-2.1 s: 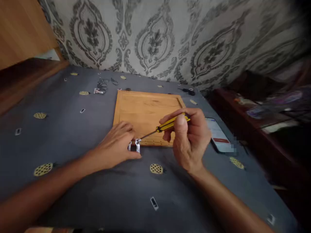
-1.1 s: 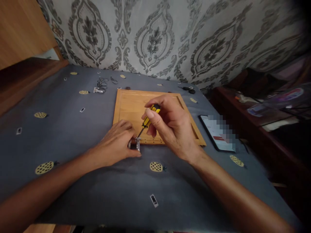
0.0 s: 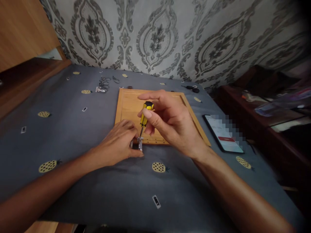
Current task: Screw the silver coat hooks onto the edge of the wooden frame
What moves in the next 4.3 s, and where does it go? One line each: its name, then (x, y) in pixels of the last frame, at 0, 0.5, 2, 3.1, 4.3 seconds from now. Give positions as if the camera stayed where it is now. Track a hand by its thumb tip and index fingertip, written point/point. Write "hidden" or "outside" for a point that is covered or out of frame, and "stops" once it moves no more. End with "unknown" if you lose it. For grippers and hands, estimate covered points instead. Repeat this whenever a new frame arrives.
yellow and black screwdriver: (144, 118) (146, 120) (150, 119) (151, 121) (159, 116)
right hand: (141, 114)/(139, 103) (139, 114)/(146, 109) (145, 119)/(144, 112) (146, 121)/(148, 112) (152, 114)/(160, 111)

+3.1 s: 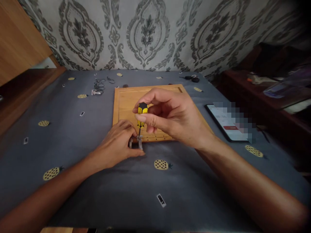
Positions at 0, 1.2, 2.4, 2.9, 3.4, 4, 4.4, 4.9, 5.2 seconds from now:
yellow and black screwdriver: (141, 119) (148, 114) (143, 118) (143, 118) (142, 119) (145, 120) stops
right hand: (135, 120)/(138, 110) (138, 112)/(150, 107) (139, 116)/(135, 109) (137, 118)/(135, 109) (138, 118)/(133, 110) (137, 120)/(139, 111) (138, 120)/(138, 111) (138, 123)/(144, 116) (138, 123)/(136, 112)

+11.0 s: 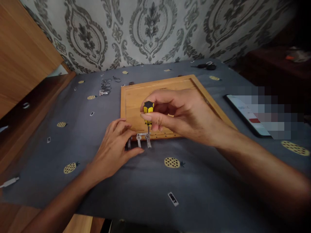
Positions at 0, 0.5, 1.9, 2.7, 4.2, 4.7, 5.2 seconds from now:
left hand: (141, 148)/(139, 136) (137, 148)/(132, 131) (151, 148)/(146, 139) (151, 149)/(146, 136) (142, 150)/(142, 131) (142, 151)/(143, 132) (142, 150)/(140, 137)

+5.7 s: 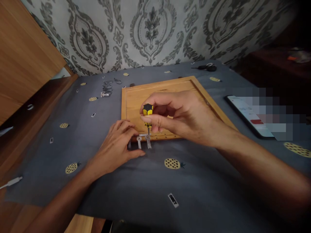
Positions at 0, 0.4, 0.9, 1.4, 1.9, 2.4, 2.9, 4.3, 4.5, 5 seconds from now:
left hand: (143, 151)/(140, 138) (146, 151)/(143, 133) (147, 151)/(148, 136) (147, 151)/(147, 137) (149, 151)/(147, 136) (150, 150)/(148, 137) (151, 150)/(147, 140) stops
right hand: (138, 122)/(147, 123) (138, 121)/(147, 123) (139, 120)/(148, 123) (139, 120)/(147, 123) (139, 121)/(149, 123) (140, 121)/(147, 124) (139, 121)/(148, 121) (137, 125)/(147, 112) (141, 120)/(138, 112) (141, 120)/(143, 110)

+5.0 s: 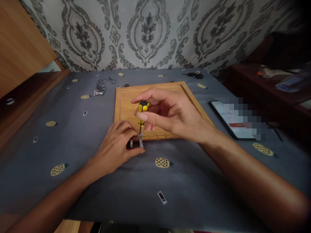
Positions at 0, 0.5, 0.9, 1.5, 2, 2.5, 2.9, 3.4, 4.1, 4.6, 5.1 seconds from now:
yellow and black screwdriver: (142, 116) (146, 117) (146, 118) (144, 117) (145, 116) (146, 116) (149, 112) (145, 114) (143, 117) stops
right hand: (135, 118)/(138, 110) (132, 118)/(140, 112) (136, 114)/(136, 111) (141, 112)/(137, 111) (141, 113)/(136, 109) (139, 111)/(142, 107) (140, 107)/(147, 103) (137, 110)/(145, 109) (136, 115)/(138, 108) (137, 116)/(143, 116) (137, 114)/(144, 116)

